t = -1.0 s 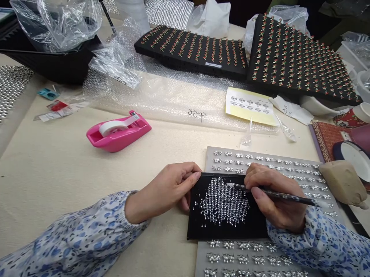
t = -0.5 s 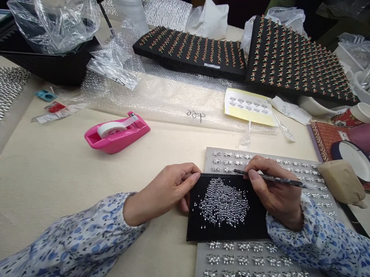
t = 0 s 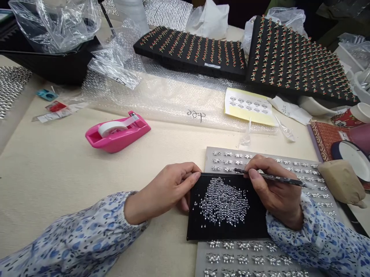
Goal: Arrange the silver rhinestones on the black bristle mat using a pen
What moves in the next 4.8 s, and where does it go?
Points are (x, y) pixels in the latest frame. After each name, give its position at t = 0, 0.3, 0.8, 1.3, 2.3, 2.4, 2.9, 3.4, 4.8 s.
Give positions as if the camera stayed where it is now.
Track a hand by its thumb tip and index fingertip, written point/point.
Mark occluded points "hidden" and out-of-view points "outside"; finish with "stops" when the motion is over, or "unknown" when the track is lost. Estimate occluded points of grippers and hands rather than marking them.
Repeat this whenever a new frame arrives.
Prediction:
black patterned rhinestone picker pen: (270, 178) (272, 194) (270, 193) (273, 191) (269, 176) (269, 176) (265, 191) (272, 184) (267, 194)
right hand: (252, 175)/(247, 174) (255, 193)/(249, 193) (253, 193)/(248, 193) (255, 191)/(249, 190) (248, 172)/(245, 173) (247, 172)/(244, 173) (247, 187)/(242, 186) (253, 181)/(247, 179) (249, 191)/(244, 192)

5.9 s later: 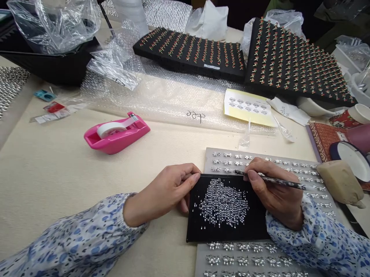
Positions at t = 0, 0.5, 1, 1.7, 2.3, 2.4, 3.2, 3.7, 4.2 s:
black patterned rhinestone picker pen: (271, 179) (271, 180) (271, 179) (270, 195) (282, 189) (277, 181) (272, 174) (274, 177) (272, 194)
right hand: (250, 176)/(245, 176) (249, 176)/(246, 176) (251, 176)/(246, 176) (252, 193)/(245, 193) (257, 184)/(252, 182) (257, 177)/(252, 176) (253, 171)/(249, 171) (256, 174)/(251, 174) (256, 193)/(251, 194)

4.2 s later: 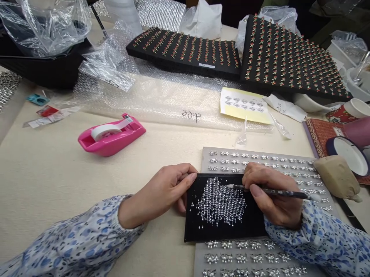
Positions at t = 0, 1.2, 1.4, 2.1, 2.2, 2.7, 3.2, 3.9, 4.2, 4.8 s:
black patterned rhinestone picker pen: (268, 192) (267, 175) (267, 174) (267, 192) (267, 192) (264, 193) (270, 175) (266, 174) stops
right hand: (252, 191)/(247, 192) (249, 173)/(246, 174) (248, 173)/(246, 173) (251, 190)/(245, 193) (251, 190)/(246, 192) (247, 192)/(241, 193) (252, 173)/(247, 172) (245, 172)/(245, 172) stops

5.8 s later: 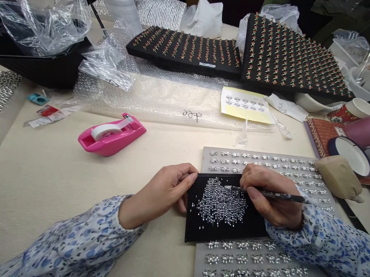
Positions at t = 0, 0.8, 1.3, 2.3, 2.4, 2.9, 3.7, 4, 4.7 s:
black patterned rhinestone picker pen: (266, 194) (269, 175) (270, 175) (274, 175) (278, 182) (267, 193) (280, 186) (271, 174) (269, 174)
right hand: (249, 191)/(244, 193) (247, 172)/(247, 175) (246, 173)/(246, 174) (252, 173)/(250, 174) (254, 180)/(250, 180) (250, 190)/(244, 191) (257, 181)/(251, 180) (250, 171)/(248, 173) (248, 171)/(247, 172)

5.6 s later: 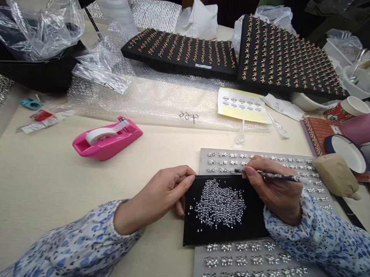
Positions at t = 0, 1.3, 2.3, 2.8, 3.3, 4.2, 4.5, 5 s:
black patterned rhinestone picker pen: (268, 175) (266, 168) (265, 188) (259, 194) (265, 166) (263, 165) (264, 165) (261, 193)
right hand: (247, 172)/(245, 174) (249, 165)/(245, 165) (249, 184)/(244, 184) (242, 194)/(237, 197) (249, 163)/(244, 163) (245, 163)/(244, 163) (246, 163)/(245, 163) (246, 190)/(241, 193)

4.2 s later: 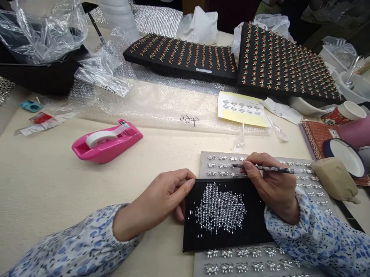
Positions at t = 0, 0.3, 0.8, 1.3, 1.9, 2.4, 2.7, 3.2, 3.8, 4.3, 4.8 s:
black patterned rhinestone picker pen: (264, 168) (264, 168) (262, 197) (266, 196) (263, 172) (263, 172) (264, 172) (265, 172) (260, 198) (259, 199) (262, 195)
right hand: (245, 167)/(244, 167) (246, 166)/(245, 167) (247, 194)/(242, 197) (248, 194)/(242, 196) (242, 172)/(241, 170) (242, 171)/(241, 170) (242, 171)/(241, 170) (245, 170)/(243, 169) (245, 197)/(240, 202) (244, 197)/(238, 202) (245, 194)/(240, 197)

